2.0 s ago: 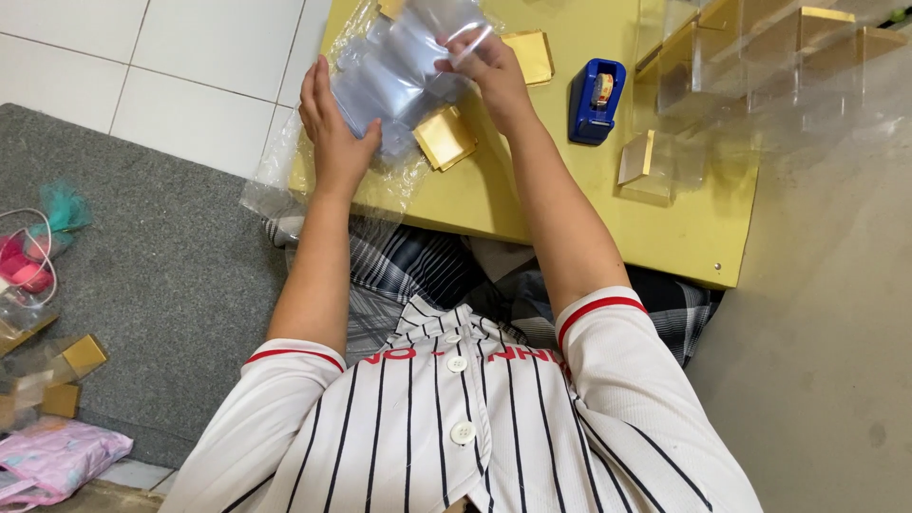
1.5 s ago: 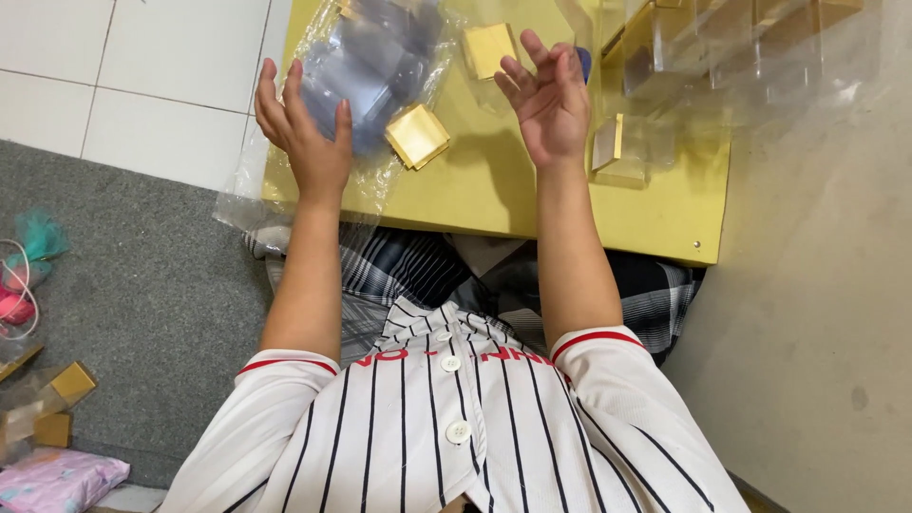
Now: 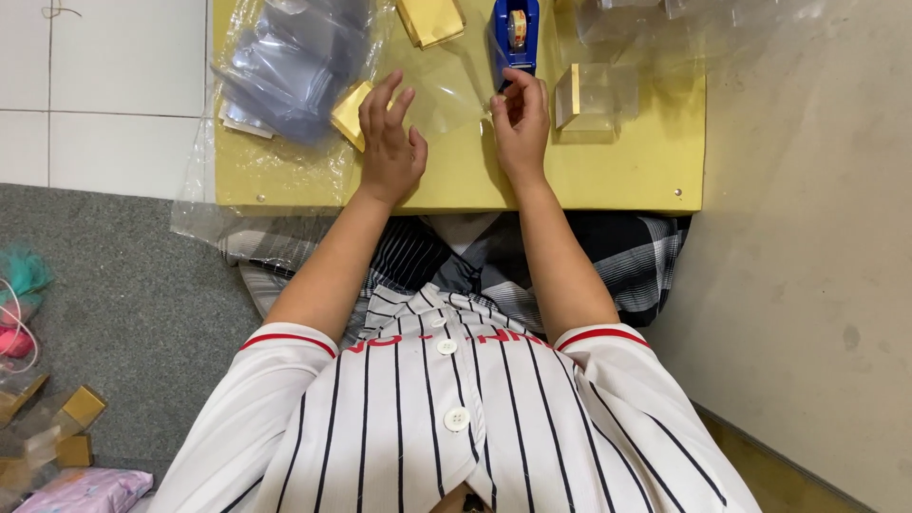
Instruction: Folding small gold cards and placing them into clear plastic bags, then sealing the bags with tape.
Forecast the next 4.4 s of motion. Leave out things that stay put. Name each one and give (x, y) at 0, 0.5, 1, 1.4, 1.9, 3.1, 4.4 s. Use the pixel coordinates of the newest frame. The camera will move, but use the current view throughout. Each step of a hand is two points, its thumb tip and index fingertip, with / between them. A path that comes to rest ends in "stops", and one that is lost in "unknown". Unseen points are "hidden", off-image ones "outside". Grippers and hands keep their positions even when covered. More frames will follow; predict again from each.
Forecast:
clear plastic sheet: (447, 83) (456, 93) (446, 85) (449, 91) (454, 97) (451, 103) (456, 105)
left hand: (411, 129)/(412, 90) (433, 137)/(445, 109) (414, 120)/(413, 76) (434, 128)/(424, 84) (438, 118)/(422, 80) (447, 121)/(431, 107) (446, 118)/(428, 101)
right hand: (495, 99)/(504, 73) (458, 122)/(474, 86) (465, 137)/(460, 97) (481, 112)/(474, 108) (480, 103)/(498, 76) (474, 104)/(480, 100) (470, 121)/(473, 105)

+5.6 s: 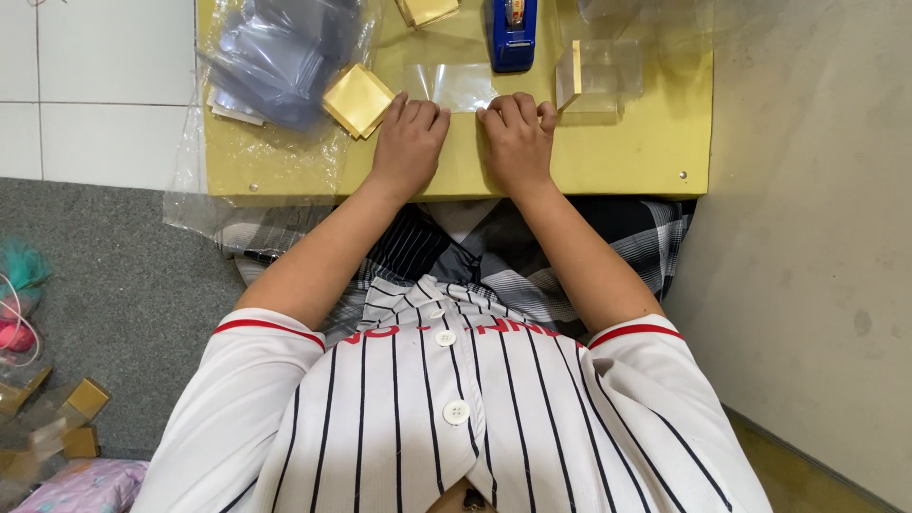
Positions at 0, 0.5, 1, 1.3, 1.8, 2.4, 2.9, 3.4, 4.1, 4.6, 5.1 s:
clear plastic sheet: (459, 88) (455, 89) (451, 89) (457, 89) (460, 104) (454, 90) (457, 79) (454, 76) (452, 77) (453, 72) (445, 74)
left hand: (439, 130)/(442, 109) (441, 132)/(447, 113) (444, 126)/(445, 114) (437, 123)/(435, 116) (427, 120)/(437, 88) (443, 122)/(394, 19) (439, 104)/(420, 31) (436, 98)/(439, 66) (453, 114)/(444, 101) (456, 113)/(447, 116) (450, 121)/(445, 114)
right hand: (482, 116)/(484, 112) (472, 126)/(470, 112) (471, 125)/(463, 107) (483, 125)/(467, 107) (493, 128)/(499, 66) (486, 100)/(498, 44) (480, 99)/(484, 62) (480, 100)/(489, 53) (479, 103)/(480, 90) (467, 123)/(467, 121) (462, 126)/(462, 123)

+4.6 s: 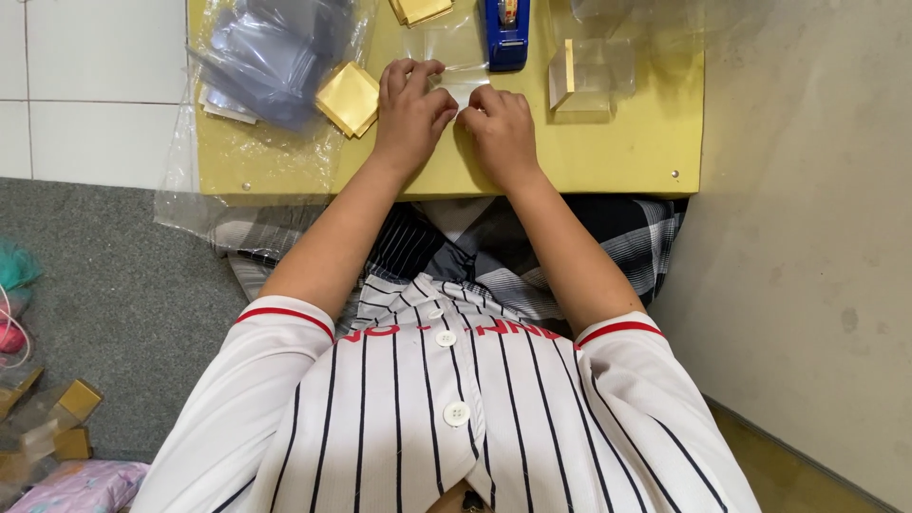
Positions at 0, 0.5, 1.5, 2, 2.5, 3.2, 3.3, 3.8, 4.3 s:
clear plastic sheet: (450, 68) (443, 70) (445, 55) (444, 57) (445, 53) (445, 48) (445, 49) (442, 46) (436, 39)
left hand: (454, 109)/(445, 113) (447, 118)/(443, 111) (435, 106)/(437, 103) (432, 112)/(439, 100) (428, 112)/(438, 96) (429, 111)/(440, 92) (431, 109)/(441, 91) (430, 113)/(435, 86) (428, 111)/(435, 83)
right hand: (465, 119)/(465, 118) (459, 123)/(460, 120) (457, 115)/(445, 101) (461, 114)/(446, 101) (459, 109)/(447, 99) (456, 100)/(452, 99) (461, 101)/(451, 97) (460, 102)/(454, 89) (456, 89)/(456, 84)

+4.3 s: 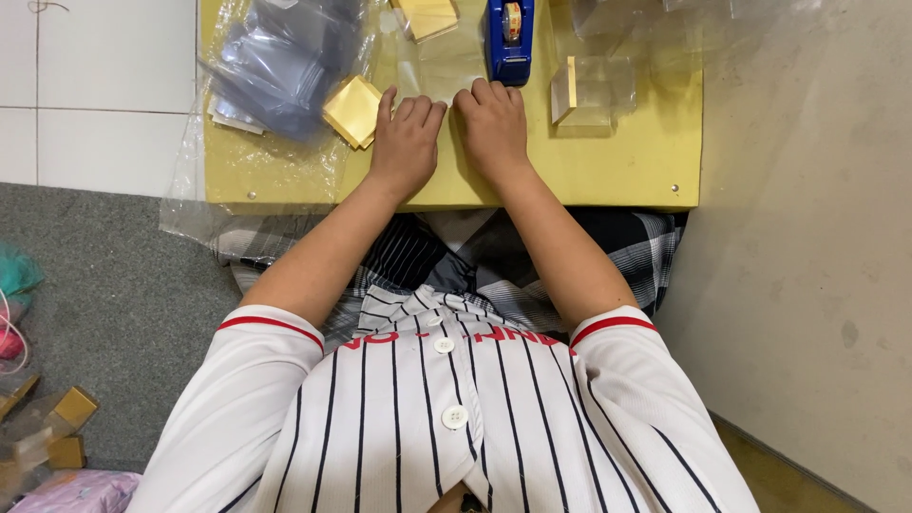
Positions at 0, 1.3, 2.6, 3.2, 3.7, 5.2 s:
clear plastic sheet: (442, 60) (454, 100) (451, 104) (445, 98) (443, 85) (453, 88)
left hand: (433, 128)/(440, 101) (438, 112)/(435, 116) (425, 88)/(421, 42) (418, 79)/(403, 53) (425, 107)/(399, 47) (425, 124)/(422, 56)
right hand: (461, 107)/(460, 102) (473, 99)/(488, 33) (482, 123)/(466, 113) (462, 128)/(462, 124) (471, 111)/(459, 97) (474, 116)/(492, 67)

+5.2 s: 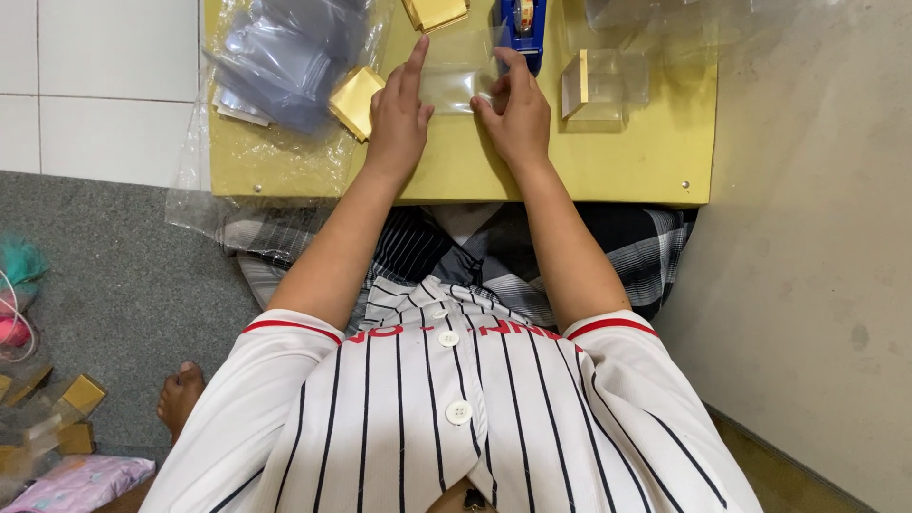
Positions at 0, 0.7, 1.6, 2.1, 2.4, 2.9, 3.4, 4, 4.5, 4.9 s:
left hand: (427, 111)/(424, 41) (417, 104)/(411, 31) (441, 142)/(442, 115) (441, 143)/(448, 117) (441, 143)/(449, 117) (440, 142)/(446, 112) (439, 144)/(444, 111) (442, 143)/(438, 113) (431, 124)/(422, 111) (423, 93)/(401, 59)
right hand: (478, 103)/(497, 51) (474, 98)/(478, 96) (462, 102)/(479, 86) (452, 115)/(451, 114) (454, 124)/(449, 114) (452, 117)/(458, 118) (456, 121)/(458, 118) (458, 120)/(449, 115) (471, 124)/(456, 108) (484, 102)/(496, 58)

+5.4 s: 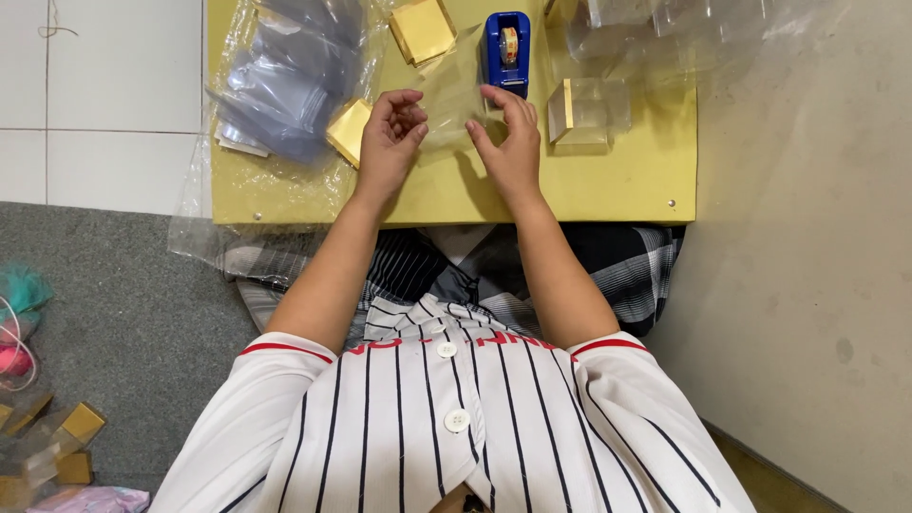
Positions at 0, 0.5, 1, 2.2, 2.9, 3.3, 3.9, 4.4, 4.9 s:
clear plastic sheet: (447, 94) (451, 94) (455, 94) (446, 94) (439, 98) (438, 98) (440, 104) (441, 114) (441, 112)
left hand: (426, 132)/(422, 96) (436, 143)/(431, 89) (448, 135)/(455, 120) (437, 128)/(433, 124) (431, 126)/(425, 125) (425, 126)/(420, 125) (407, 110)/(407, 104) (422, 135)/(415, 126) (421, 140)/(414, 130)
right hand: (470, 126)/(483, 91) (474, 118)/(470, 92) (482, 119)/(483, 93) (471, 117)/(467, 116) (459, 117)/(462, 112) (467, 120)/(464, 114) (481, 124)/(476, 117) (471, 133)/(472, 116) (470, 136)/(471, 125)

